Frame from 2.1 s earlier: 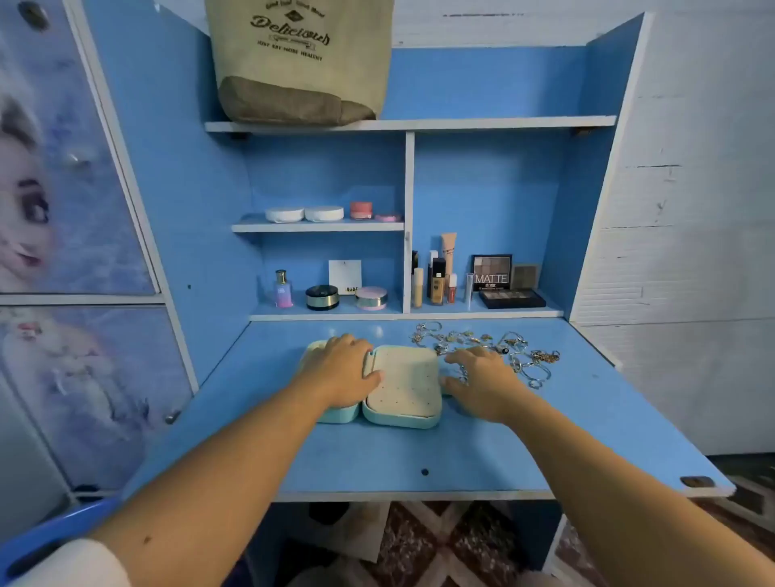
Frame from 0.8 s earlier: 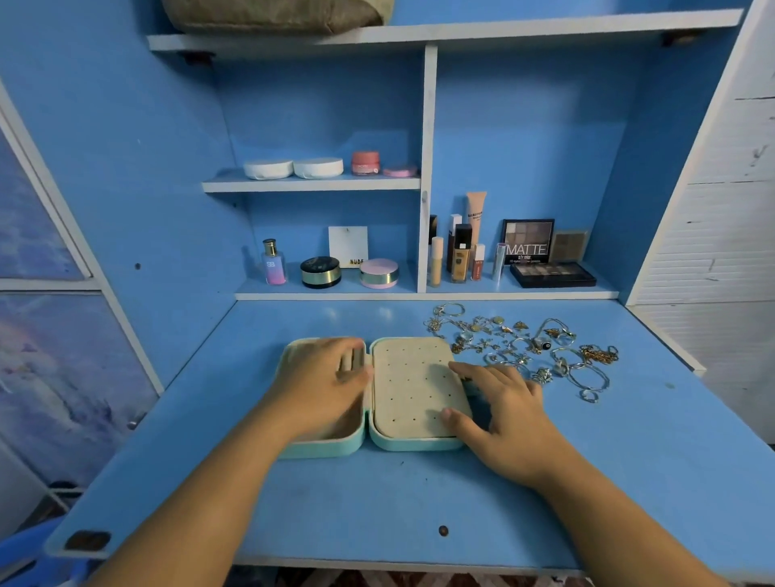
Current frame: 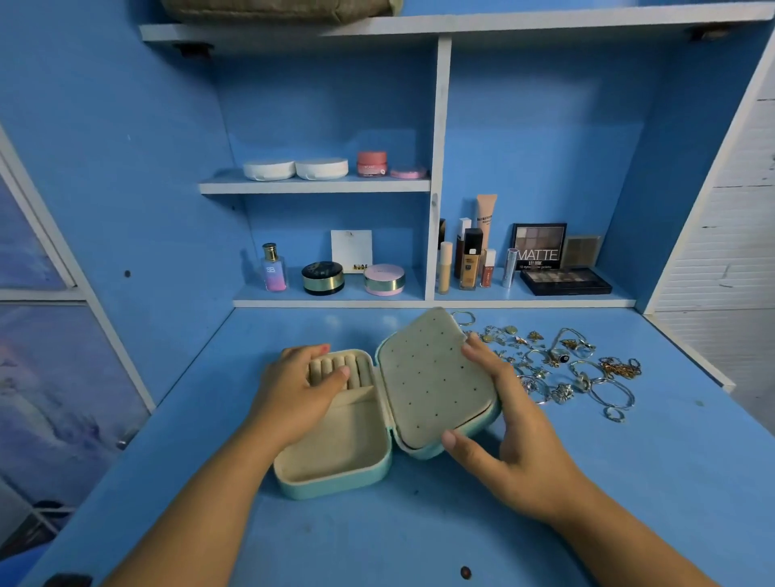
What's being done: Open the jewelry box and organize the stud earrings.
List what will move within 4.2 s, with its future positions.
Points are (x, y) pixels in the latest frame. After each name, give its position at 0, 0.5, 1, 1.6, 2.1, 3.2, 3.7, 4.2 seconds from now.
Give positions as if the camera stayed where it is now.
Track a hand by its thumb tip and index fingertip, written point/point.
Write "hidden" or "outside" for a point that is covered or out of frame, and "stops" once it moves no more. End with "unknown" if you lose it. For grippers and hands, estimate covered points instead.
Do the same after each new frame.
turquoise jewelry box: (385, 409) (415, 416) (395, 418) (403, 437) (387, 421) (398, 434) stops
left hand: (343, 365)/(330, 344) (353, 392)/(325, 377) (332, 364)/(339, 359) (357, 377)/(360, 369) (331, 355)/(318, 311) (410, 351)/(388, 330) (407, 346)/(388, 329) (402, 343)/(385, 331)
right hand: (439, 432)/(459, 345) (476, 390)/(502, 342) (472, 415)/(510, 411) (474, 392)/(501, 337) (453, 434)/(447, 379) (522, 310)/(513, 302) (488, 326)/(484, 326) (483, 311)/(482, 315)

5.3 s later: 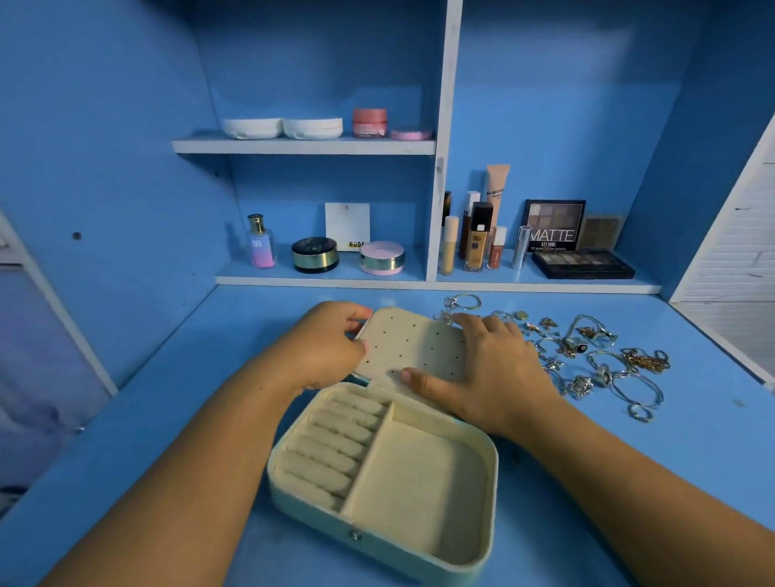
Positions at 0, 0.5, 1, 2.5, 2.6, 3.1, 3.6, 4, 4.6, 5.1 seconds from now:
turquoise jewelry box: (390, 430) (382, 426) (368, 428) (384, 430) (384, 430) (383, 424) (385, 428) (384, 427) (383, 430) (385, 422)
green stud earring: hidden hidden hidden (458, 385) (450, 369) (427, 334) (400, 329) (404, 343) (411, 355) (408, 311)
left hand: (361, 343)/(377, 318) (363, 342)/(392, 323) (399, 336)/(434, 335) (457, 379)/(458, 377) (447, 360)/(447, 365) (427, 340)/(426, 337) (395, 334)/(405, 326) (397, 345)/(411, 340) (411, 358)/(419, 352) (406, 318)/(418, 303)
right hand: (403, 373)/(451, 311) (473, 330)/(461, 332) (523, 368)/(515, 369) (459, 348)/(465, 345) (461, 350)/(467, 346) (466, 355)/(460, 337) (464, 369)/(482, 373) (465, 373)/(484, 394) (499, 385)/(518, 406) (471, 326)/(453, 308)

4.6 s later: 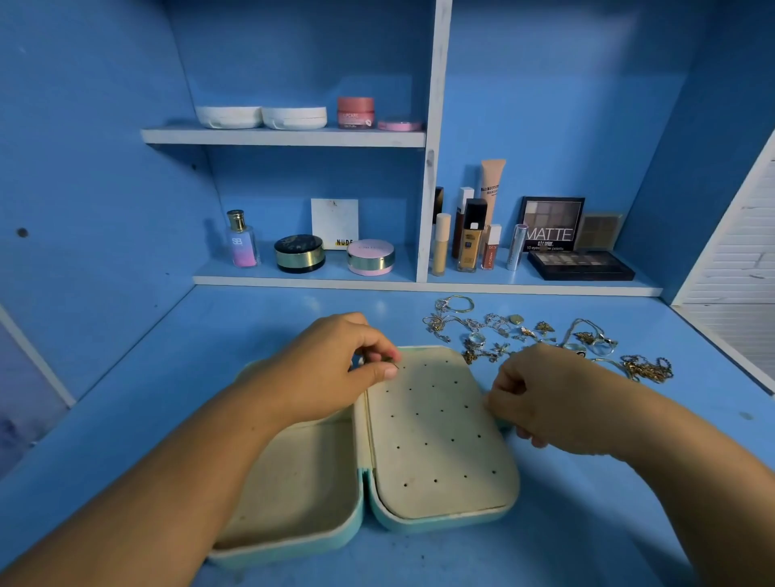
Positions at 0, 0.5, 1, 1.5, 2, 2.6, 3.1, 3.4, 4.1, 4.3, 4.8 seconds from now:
turquoise jewelry box: (363, 448) (364, 441) (365, 432) (374, 432) (374, 423) (372, 424) (372, 435) (370, 441) stops
green stud earring: (397, 363) (393, 316) (409, 314) (427, 313) (416, 315) (416, 313) (402, 311) stops
left hand: (396, 367)/(405, 360) (391, 324)/(403, 308) (413, 321)/(421, 300) (427, 327)/(429, 305) (419, 327)/(422, 309) (410, 317)/(424, 269) (409, 322)/(425, 289) (404, 321)/(428, 288) stops
right hand: (491, 398)/(511, 421) (461, 333)/(443, 313) (457, 328)/(427, 290) (461, 331)/(432, 290) (460, 327)/(434, 287) (454, 327)/(427, 315) (442, 354)/(408, 331) (555, 316)/(534, 311) (513, 358)/(507, 353) (521, 355)/(513, 349) (528, 341)/(524, 337)

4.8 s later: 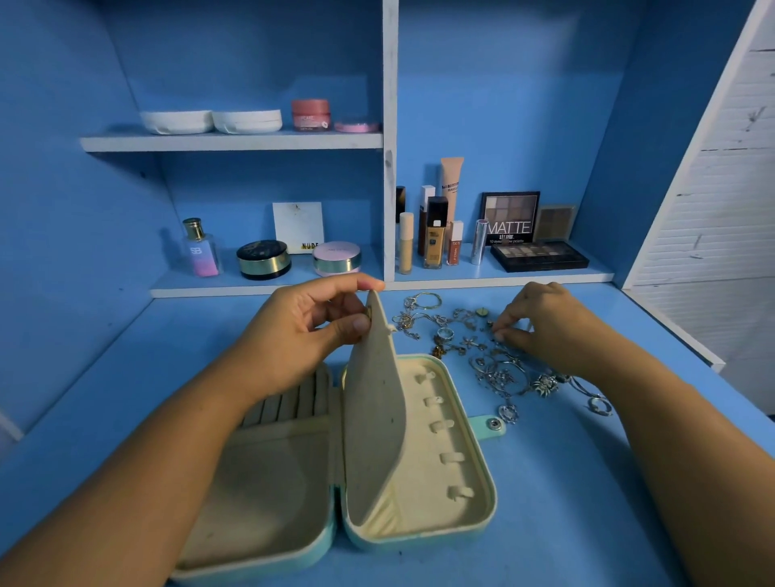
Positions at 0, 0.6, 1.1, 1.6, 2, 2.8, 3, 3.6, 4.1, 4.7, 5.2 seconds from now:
green stud earring: (368, 313) (367, 313) (368, 314) (361, 312) (361, 311) (369, 312) (366, 310) (372, 311) (370, 313) (423, 369) (423, 369)
tiny earring back: hidden hidden hidden (462, 295) (378, 314) (382, 312) (382, 308) hidden hidden hidden hidden
left hand: (370, 324)/(391, 284) (368, 323)/(390, 283) (370, 325)/(390, 284) (361, 324)/(375, 286) (361, 324)/(374, 282) (369, 323)/(386, 278) (368, 321)/(386, 279) (373, 323)/(391, 280) (374, 323)/(389, 280) (394, 372)/(402, 329) (395, 391)/(397, 354)
right hand: (494, 333)/(490, 329) (495, 321)/(489, 321) (490, 336)/(493, 332) (463, 293)/(463, 300) (385, 304)/(376, 312) (379, 304)/(369, 313) (386, 310)/(376, 307) (380, 314)/(376, 312) (378, 310)/(377, 312) (429, 344)/(416, 324) (448, 337)/(440, 331)

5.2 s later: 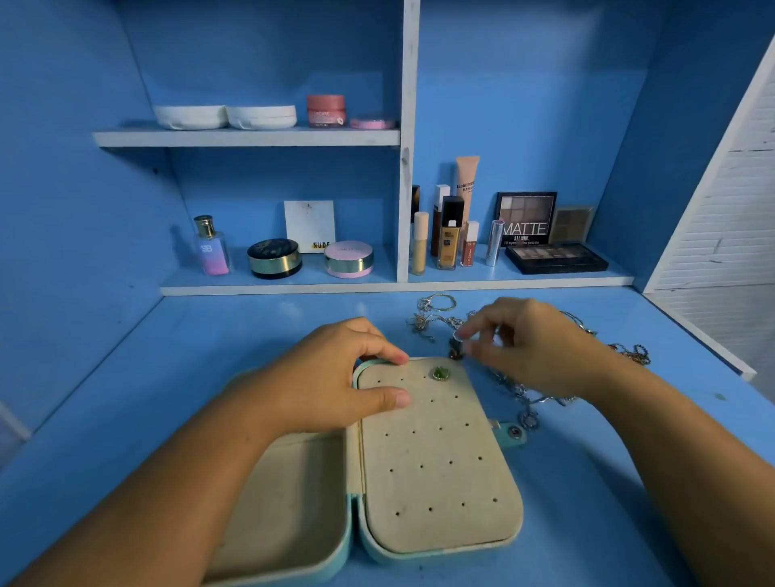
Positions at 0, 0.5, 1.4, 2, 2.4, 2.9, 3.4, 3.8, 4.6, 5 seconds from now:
green stud earring: hidden hidden (425, 403) (423, 375) (417, 379) (411, 383) (419, 393) (422, 398) (421, 338) (422, 350)
left hand: (412, 396)/(413, 357) (411, 396)/(414, 360) (430, 398)/(441, 381) (421, 368)/(421, 374) (420, 399)/(423, 380) (418, 391)/(415, 384) (432, 408)/(424, 389) (434, 415)/(427, 395) (421, 368)/(414, 338) (429, 373)/(417, 349)
right hand: (466, 341)/(457, 334) (498, 303)/(498, 304) (527, 311)/(510, 310) (508, 337)/(506, 335) (504, 337)/(501, 333) (465, 357)/(465, 361) (463, 355)/(468, 365) (464, 359)/(466, 370) (452, 309)/(448, 320) (452, 309)/(446, 319)

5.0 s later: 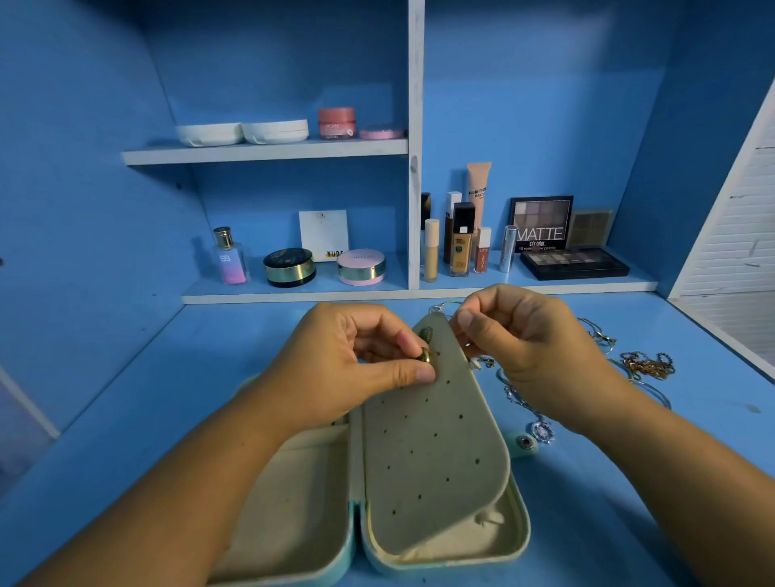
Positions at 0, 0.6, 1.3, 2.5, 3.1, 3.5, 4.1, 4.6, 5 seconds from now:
green stud earring: (425, 356) (426, 356) (403, 348) (386, 344) (386, 344) (396, 345) (454, 402) stops
tiny earring back: hidden hidden (433, 338) (404, 338) (404, 338) hidden hidden hidden hidden
left hand: (432, 379)/(421, 355) (424, 370)/(426, 350) (410, 356)/(419, 298) (391, 349)/(400, 293) (391, 349)/(399, 292) (401, 357)/(409, 295) (415, 442)/(422, 344) (425, 445)/(425, 356) (432, 443)/(425, 355)
right hand: (458, 314)/(451, 325) (456, 317)/(451, 327) (437, 334)/(432, 340) (405, 336)/(395, 345) (397, 339)/(392, 339) (407, 333)/(406, 337) (466, 413)/(446, 357) (556, 314)/(545, 304) (525, 322)/(516, 321)

